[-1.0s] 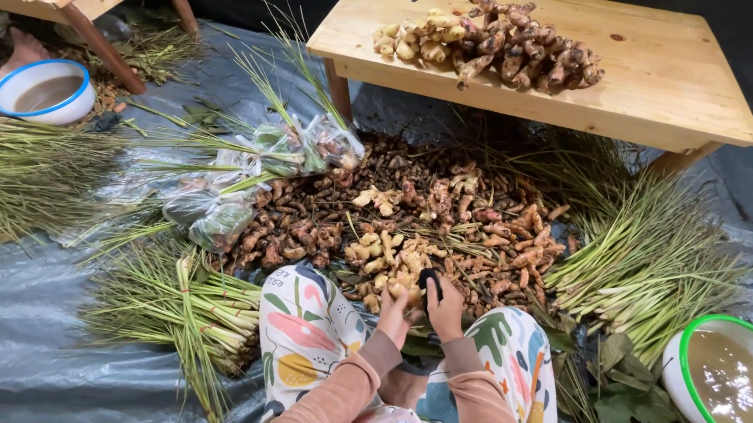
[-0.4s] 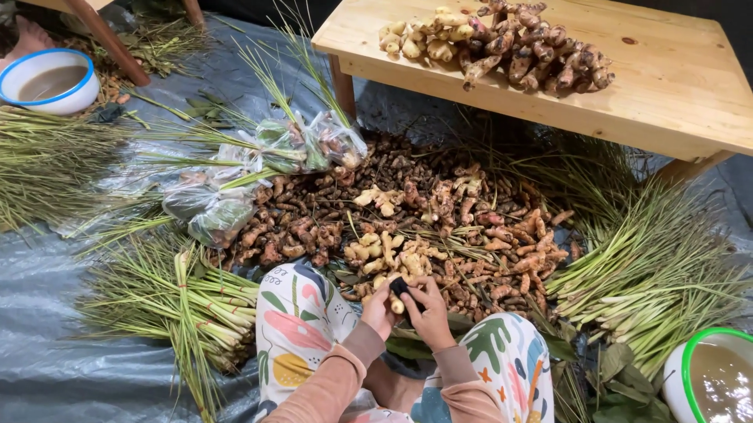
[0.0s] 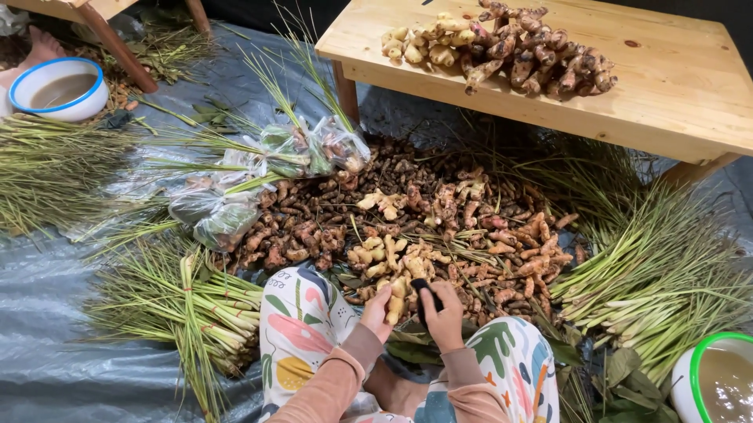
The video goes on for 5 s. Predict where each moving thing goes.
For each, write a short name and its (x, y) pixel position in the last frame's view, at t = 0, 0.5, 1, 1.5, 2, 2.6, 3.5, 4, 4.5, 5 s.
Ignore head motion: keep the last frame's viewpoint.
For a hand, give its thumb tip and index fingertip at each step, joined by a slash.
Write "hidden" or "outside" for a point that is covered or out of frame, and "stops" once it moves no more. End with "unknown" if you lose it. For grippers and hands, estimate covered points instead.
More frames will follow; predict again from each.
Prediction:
pale yellow ginger root: (397, 301) (410, 308) (419, 303) (407, 296) (413, 298) (416, 301) (415, 313) (414, 300) stops
small black scrubbing pad: (424, 295) (428, 298) (446, 290) (426, 293) (439, 297) (438, 294) (440, 298) (452, 299) (438, 297) (433, 290)
left hand: (387, 288)/(395, 290) (402, 292)/(419, 308) (409, 306)/(422, 308) (413, 304)/(405, 287) (405, 291)/(400, 283) (414, 301)/(422, 305) (406, 297)/(420, 326) (411, 306)/(417, 304) (422, 311)/(414, 293) (419, 311)/(415, 292)
right hand: (426, 295)/(427, 291) (427, 292)/(428, 289) (446, 286)/(444, 284) (424, 289)/(424, 280) (441, 287)/(431, 292) (435, 290)/(432, 290) (435, 291)/(434, 297) (465, 289)/(457, 282) (435, 289)/(430, 288) (429, 293)/(422, 279)

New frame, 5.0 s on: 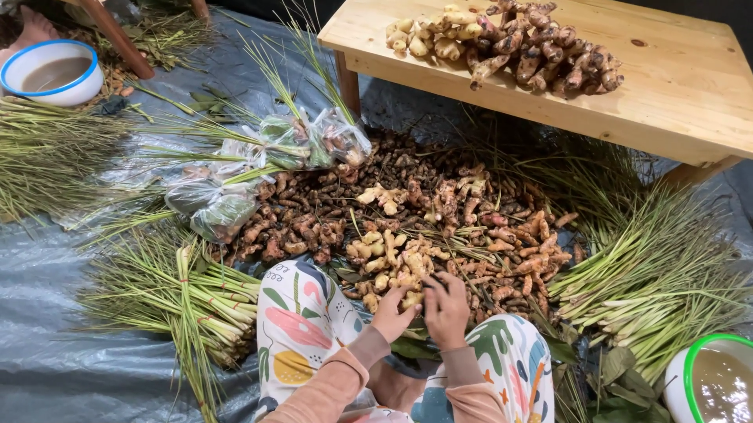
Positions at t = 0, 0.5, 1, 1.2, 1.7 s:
pale yellow ginger root: (413, 295) (419, 296) (412, 288) (419, 286) (411, 279)
small black scrubbing pad: (434, 286) (445, 291) (435, 292) (442, 293) (444, 303)
left hand: (419, 307)/(415, 288) (421, 307)/(417, 292) (414, 299)/(410, 284) (421, 299)/(417, 277) (407, 290)/(411, 278)
right hand: (430, 289)/(423, 275) (445, 281)/(439, 281) (431, 286)/(436, 279) (442, 286)/(440, 285) (455, 291)/(450, 292)

